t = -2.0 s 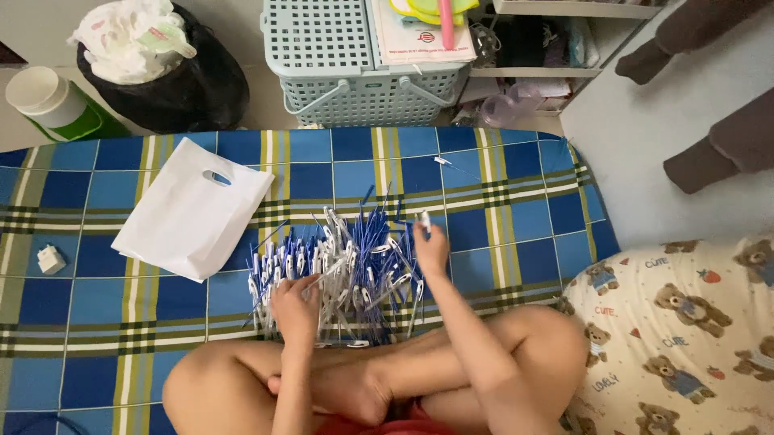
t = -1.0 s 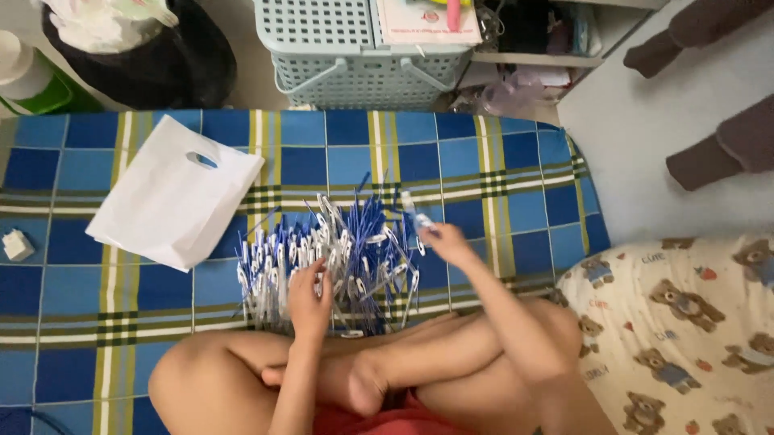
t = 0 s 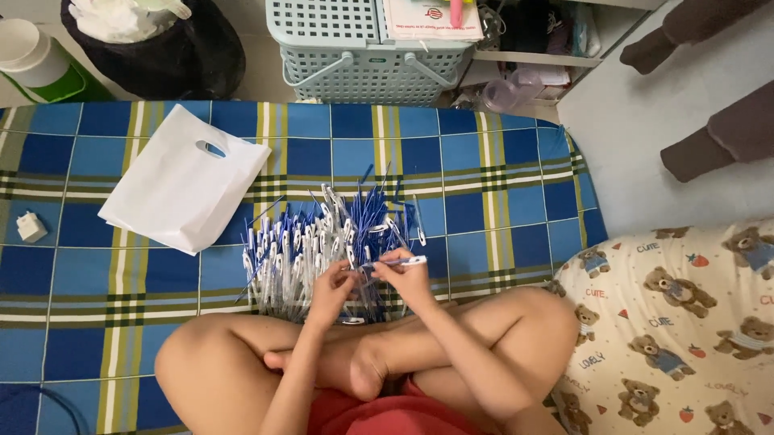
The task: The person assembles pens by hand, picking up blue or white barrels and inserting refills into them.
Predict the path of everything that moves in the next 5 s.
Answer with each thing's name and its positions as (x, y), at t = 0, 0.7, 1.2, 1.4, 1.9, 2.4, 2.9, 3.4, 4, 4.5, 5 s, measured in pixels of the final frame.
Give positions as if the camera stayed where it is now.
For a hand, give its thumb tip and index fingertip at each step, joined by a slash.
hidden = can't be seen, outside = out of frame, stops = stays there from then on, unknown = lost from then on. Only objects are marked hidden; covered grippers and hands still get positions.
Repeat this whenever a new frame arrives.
white pen top with blue refill: (406, 261) (395, 278) (396, 246) (398, 242) (417, 239) (403, 275) (396, 281) (404, 272) (412, 244) (430, 232) (418, 241)
clear pen barrel with white top: (353, 263) (357, 266) (366, 276) (375, 281) (362, 273) (358, 269) (357, 267) (372, 283) (380, 288) (377, 295) (372, 279)
left hand: (356, 277)/(355, 261) (358, 279)/(359, 264) (369, 290)/(371, 276) (374, 295)/(377, 281) (366, 283)/(369, 271) (364, 280)/(364, 271) (360, 280)/(360, 269) (374, 292)/(373, 279) (382, 291)/(386, 282) (379, 295)/(387, 288) (373, 285)/(378, 277)
right hand: (374, 265)/(379, 259) (367, 270)/(372, 268) (380, 252)/(371, 253) (375, 256)/(377, 264) (398, 245)/(387, 261) (368, 272)/(373, 269) (367, 270)/(369, 270) (371, 259)/(370, 252) (382, 246)/(378, 242) (412, 216)/(408, 211) (395, 219)/(401, 213)

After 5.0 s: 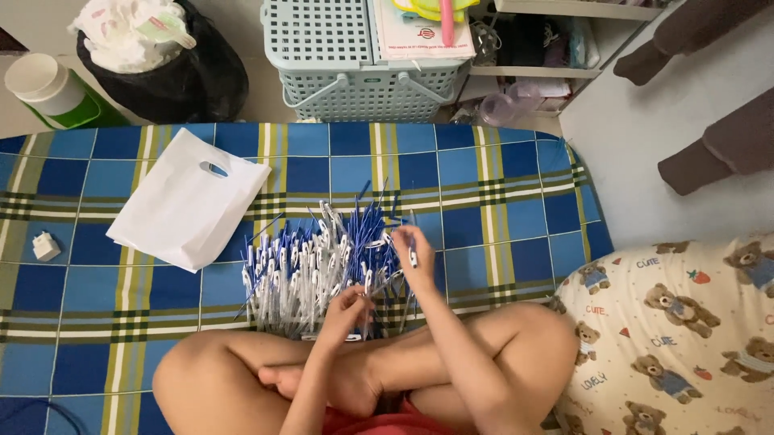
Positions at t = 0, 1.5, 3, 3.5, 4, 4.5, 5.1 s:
clear pen barrel with white top: (368, 294) (335, 278) (347, 277) (348, 275) (350, 276) (353, 282) (358, 283)
thin blue pen refill: hidden hidden hidden hidden (416, 280) (410, 266) (403, 299)
left hand: (368, 299)/(373, 291) (339, 278)/(340, 273) (352, 282)/(350, 273) (352, 283)/(352, 273) (354, 283)/(355, 273) (357, 296)/(350, 277) (363, 300)/(354, 275)
right hand: (388, 233)/(395, 227) (354, 297)/(353, 283) (395, 257)/(400, 257) (391, 280)/(395, 276) (408, 306)/(420, 306) (394, 274)/(395, 267) (368, 294)/(374, 293)

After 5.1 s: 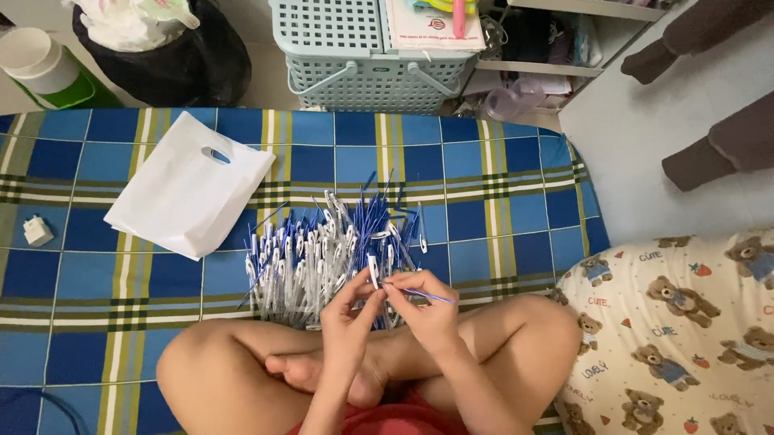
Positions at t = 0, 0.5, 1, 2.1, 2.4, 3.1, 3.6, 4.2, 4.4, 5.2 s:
clear pen barrel with white top: (375, 277) (373, 278) (364, 273) (385, 283) (382, 294) (375, 278) (363, 264) hidden hidden hidden
thin blue pen refill: (423, 294) (420, 310) (426, 256) hidden hidden hidden hidden hidden hidden hidden
left hand: (381, 294)/(370, 268) (377, 296)/(370, 270) (368, 288)/(359, 266) (386, 286)/(392, 275) (382, 297)/(387, 284) (371, 285)/(374, 273) (358, 275)/(369, 263) (325, 271)/(313, 247) (339, 273)/(325, 244) (345, 272)/(324, 245)
right hand: (388, 288)/(394, 287) (382, 290)/(388, 292) (402, 261)/(407, 246) (394, 235)/(393, 248) (419, 226)/(415, 229) (405, 231)/(397, 238) (403, 230)/(401, 235) (394, 245)/(393, 242) (387, 252)/(383, 251) (359, 278)/(366, 275)

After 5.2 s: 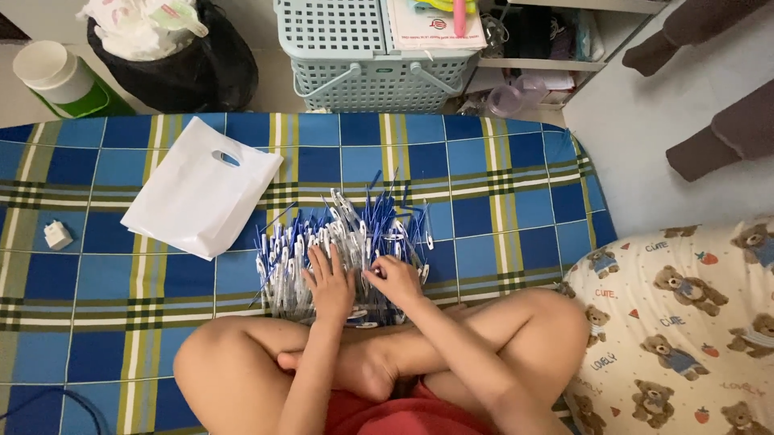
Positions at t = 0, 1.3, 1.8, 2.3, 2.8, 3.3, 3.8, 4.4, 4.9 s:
clear pen barrel with white top: hidden (349, 263) (355, 266) (377, 268) stops
left hand: (352, 268)/(331, 242) (357, 269)/(352, 261) (364, 274)/(357, 258) (368, 285)/(376, 264) stops
right hand: (366, 274)/(373, 271) (410, 244)/(409, 243) (416, 248)/(420, 241) (390, 249)/(395, 239) (380, 254)/(381, 255) (384, 254)/(386, 228) (375, 266)/(373, 249) (418, 232)/(421, 233) (423, 236)/(425, 236)

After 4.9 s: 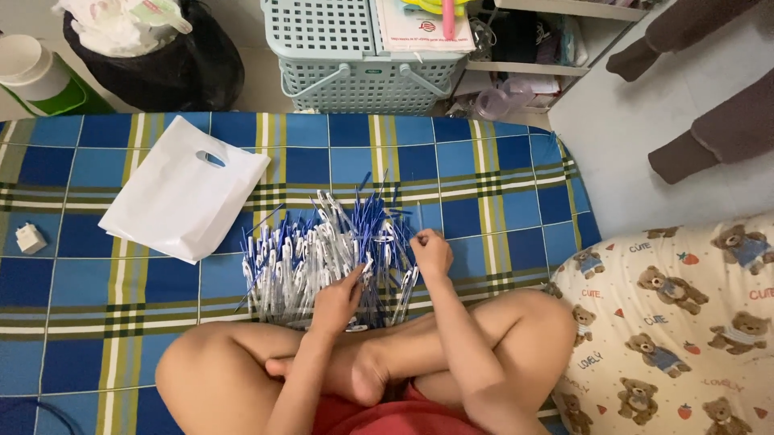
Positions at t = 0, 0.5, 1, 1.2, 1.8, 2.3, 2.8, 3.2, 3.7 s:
thin blue pen refill: hidden (389, 239) (387, 247) (387, 247) (389, 242) (376, 249) (370, 253) (376, 247) (367, 257)
right hand: (414, 237)/(416, 238) (402, 243)/(397, 237) (386, 247)/(383, 241) (382, 250)/(381, 233) (386, 245)/(388, 236) (376, 249)/(374, 242) (372, 253)/(368, 246) (379, 247)/(377, 240) (371, 257)/(363, 253)

